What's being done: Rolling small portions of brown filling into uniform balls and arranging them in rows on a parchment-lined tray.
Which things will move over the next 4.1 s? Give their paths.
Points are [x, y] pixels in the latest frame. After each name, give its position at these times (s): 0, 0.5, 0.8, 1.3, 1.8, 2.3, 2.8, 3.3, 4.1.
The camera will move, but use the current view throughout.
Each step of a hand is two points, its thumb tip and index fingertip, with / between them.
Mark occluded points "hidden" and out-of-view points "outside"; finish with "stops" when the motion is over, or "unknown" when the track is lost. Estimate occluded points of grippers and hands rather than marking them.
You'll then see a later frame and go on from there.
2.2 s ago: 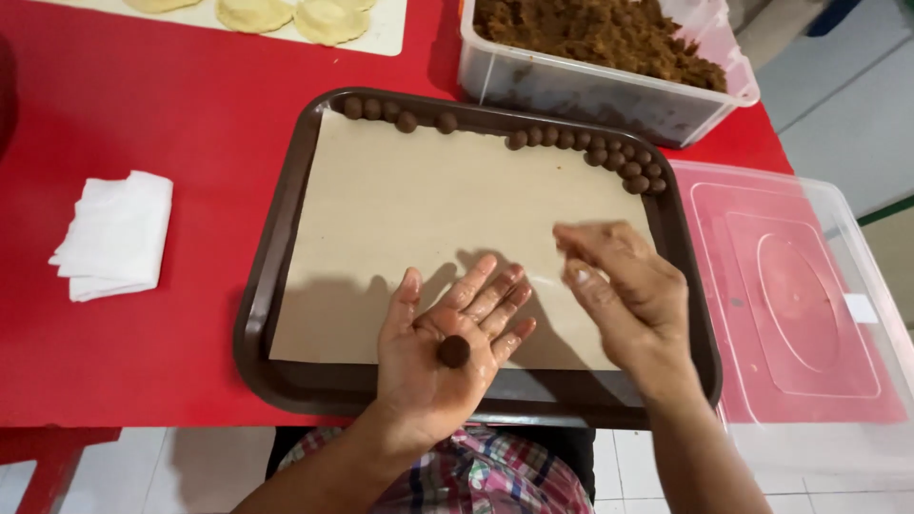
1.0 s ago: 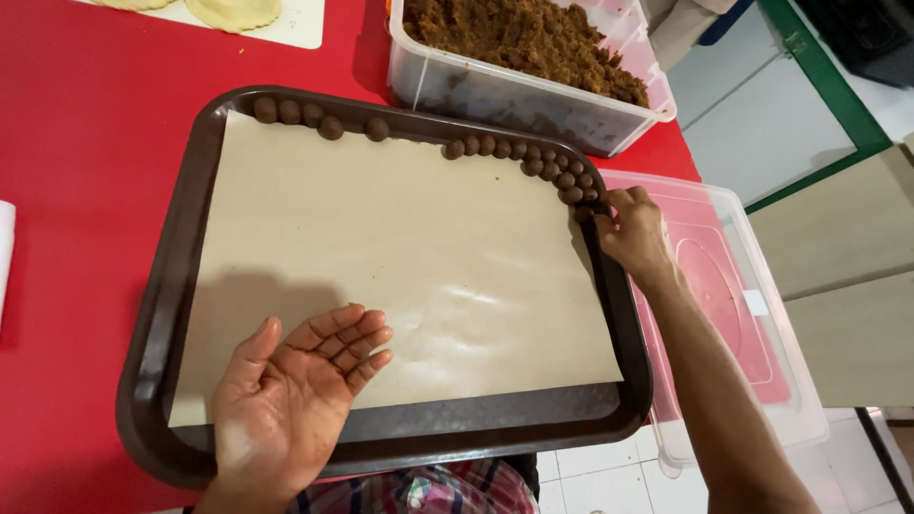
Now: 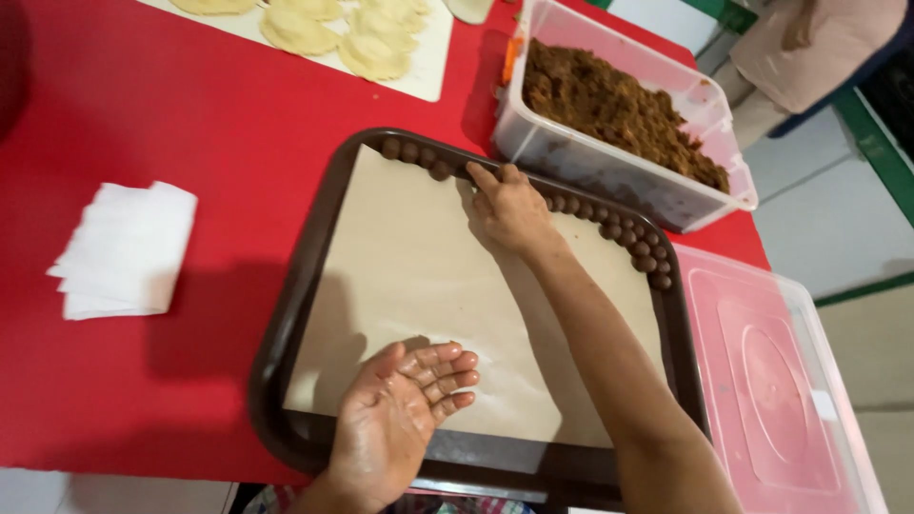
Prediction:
brown filling ball: [478, 232] [466, 304] [499, 355] [533, 385] [536, 399] [540, 411] [535, 403] [538, 411] [528, 421]
left hand: [395, 348]/[457, 353] [434, 327]/[436, 295] [491, 365]/[489, 333] [520, 394]/[525, 360] [526, 400]/[531, 376] [536, 415]/[546, 412] [516, 400]/[527, 368] [522, 401]/[534, 405] [517, 396]/[536, 406]
right hand: [481, 201]/[475, 165] [467, 318]/[459, 280] [510, 377]/[507, 347] [548, 401]/[545, 383] [567, 412]/[562, 382] [555, 415]/[548, 401] [548, 419]/[546, 398] [553, 429]/[554, 399] [546, 430]/[550, 424]

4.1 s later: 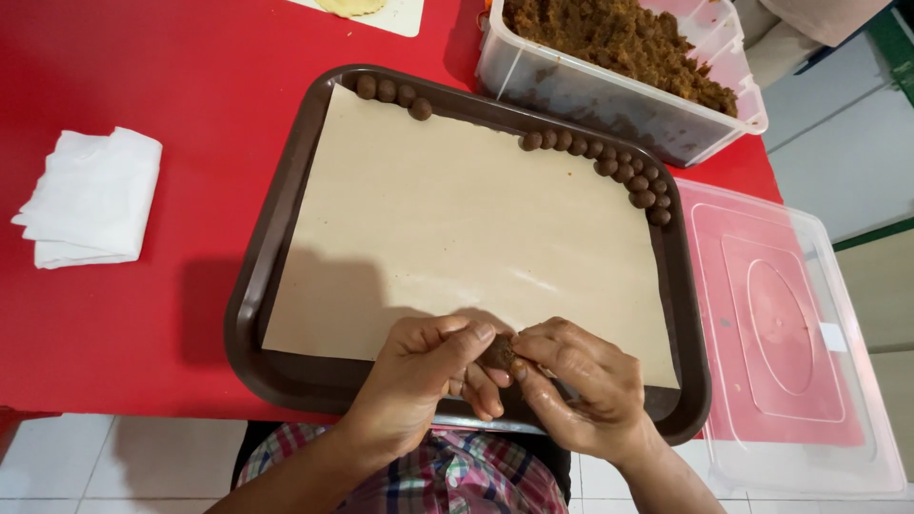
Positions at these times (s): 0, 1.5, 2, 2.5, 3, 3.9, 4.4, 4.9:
brown filling ball: [497, 353] [368, 309] hidden hidden hidden hidden hidden hidden
left hand: [490, 331]/[513, 342] [348, 260]/[410, 255] [384, 244]/[454, 213] [360, 249]/[437, 229] [383, 295]/[409, 241] [374, 240]/[444, 209] [397, 317]/[396, 241] [392, 241]/[460, 218]
right hand: [517, 361]/[521, 355] [590, 56]/[599, 52] [386, 321]/[276, 238] [381, 328]/[376, 217] [426, 276]/[432, 177] [391, 342]/[353, 218] [427, 359]/[388, 222] [400, 324]/[383, 213]

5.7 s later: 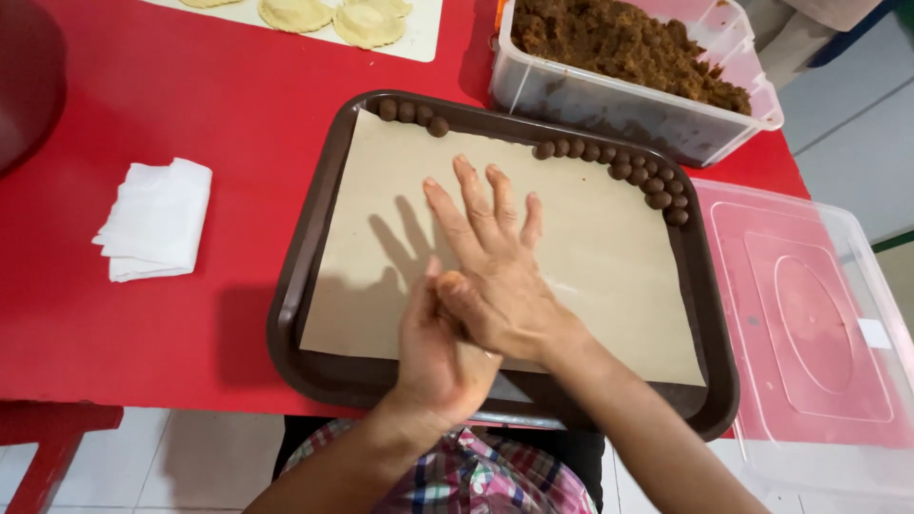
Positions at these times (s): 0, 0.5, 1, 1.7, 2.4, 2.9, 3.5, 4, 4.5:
brown filling ball: hidden hidden hidden [462, 331] [680, 231] hidden hidden [684, 233] [684, 233]
left hand: [432, 263]/[484, 222] [415, 262]/[473, 244] [409, 264]/[454, 223] [429, 257]/[502, 246] [390, 282]/[457, 278] [397, 294]/[457, 295] [402, 300]/[460, 299] [413, 305]/[472, 306] [417, 304]/[471, 304]
right hand: [433, 293]/[411, 204] [397, 451]/[349, 313] [418, 364]/[386, 245] [464, 364]/[462, 299] [685, 246]/[683, 218] [614, 223]/[600, 184] [640, 155]/[630, 98] [527, 189]/[508, 165] [440, 145]/[447, 134]

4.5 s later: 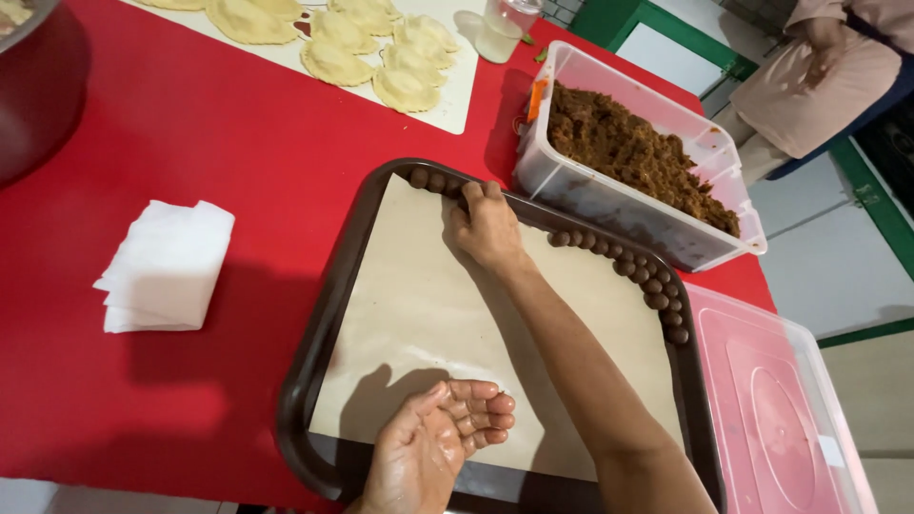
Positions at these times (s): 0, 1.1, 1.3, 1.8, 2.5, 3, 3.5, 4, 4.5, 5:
brown filling ball: [466, 201] [534, 407] hidden hidden hidden hidden [470, 448] [543, 439] [657, 309] [659, 311]
left hand: [438, 386]/[491, 391] [494, 393]/[528, 375] [466, 385]/[492, 346] [489, 399]/[526, 346] [495, 376]/[554, 347] [468, 466]/[460, 364] [446, 365]/[501, 359] [471, 364]/[537, 349] [384, 351]/[443, 351] [385, 365]/[434, 365]
right hand: [460, 212]/[467, 202] [578, 363]/[573, 294] [426, 469]/[429, 347] outside/[454, 404] outside/[444, 392] [476, 482]/[459, 355] [547, 471]/[520, 411] [532, 441]/[526, 407] [657, 319]/[662, 301] [571, 285]/[563, 261]

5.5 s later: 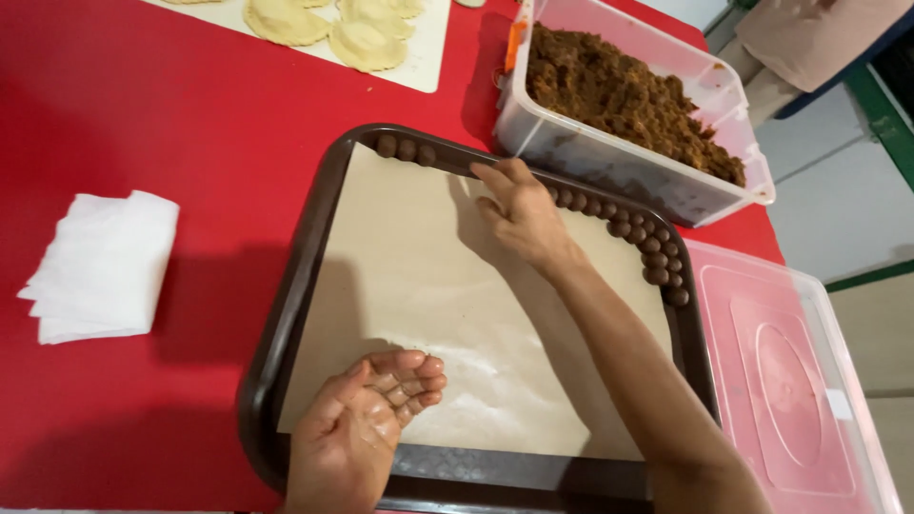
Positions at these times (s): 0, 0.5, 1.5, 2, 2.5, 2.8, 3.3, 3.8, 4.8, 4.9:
brown filling ball: [426, 154] [426, 167] [434, 202] [465, 374] [526, 410] [551, 421] [558, 428] [548, 437] [418, 392] [400, 386]
left hand: [361, 367]/[416, 362] [371, 368]/[424, 364] [375, 360]/[422, 352] [451, 377]/[448, 354] [506, 420]/[506, 379] [527, 422]/[534, 385] [535, 428]/[543, 397] [526, 421]/[538, 411] [412, 348]/[457, 354] [391, 338]/[445, 334]
right hand: [487, 202]/[476, 166] [443, 181]/[426, 150] [431, 215]/[427, 200] [471, 402]/[459, 352] [544, 422]/[532, 402] [567, 432]/[557, 405] [578, 446]/[565, 414] [576, 454]/[563, 433] [612, 131]/[603, 120] [592, 135]/[589, 129]

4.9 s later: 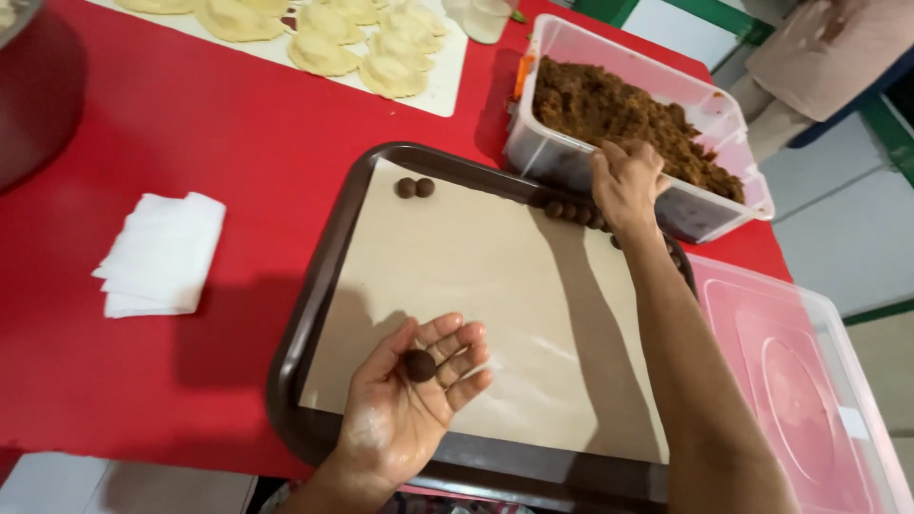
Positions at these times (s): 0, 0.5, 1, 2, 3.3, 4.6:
brown filling ball: [417, 366] hidden hidden hidden [464, 399] [646, 257]
left hand: [410, 325]/[460, 323] [439, 366]/[450, 317] [273, 371]/[317, 327] [415, 334]/[492, 310] [423, 317]/[497, 305] [372, 343]/[442, 348]
right hand: [599, 154]/[597, 150] [416, 350]/[377, 243] [424, 487]/[366, 371] outside/[358, 393] [499, 400]/[489, 349] [641, 294]/[650, 273]

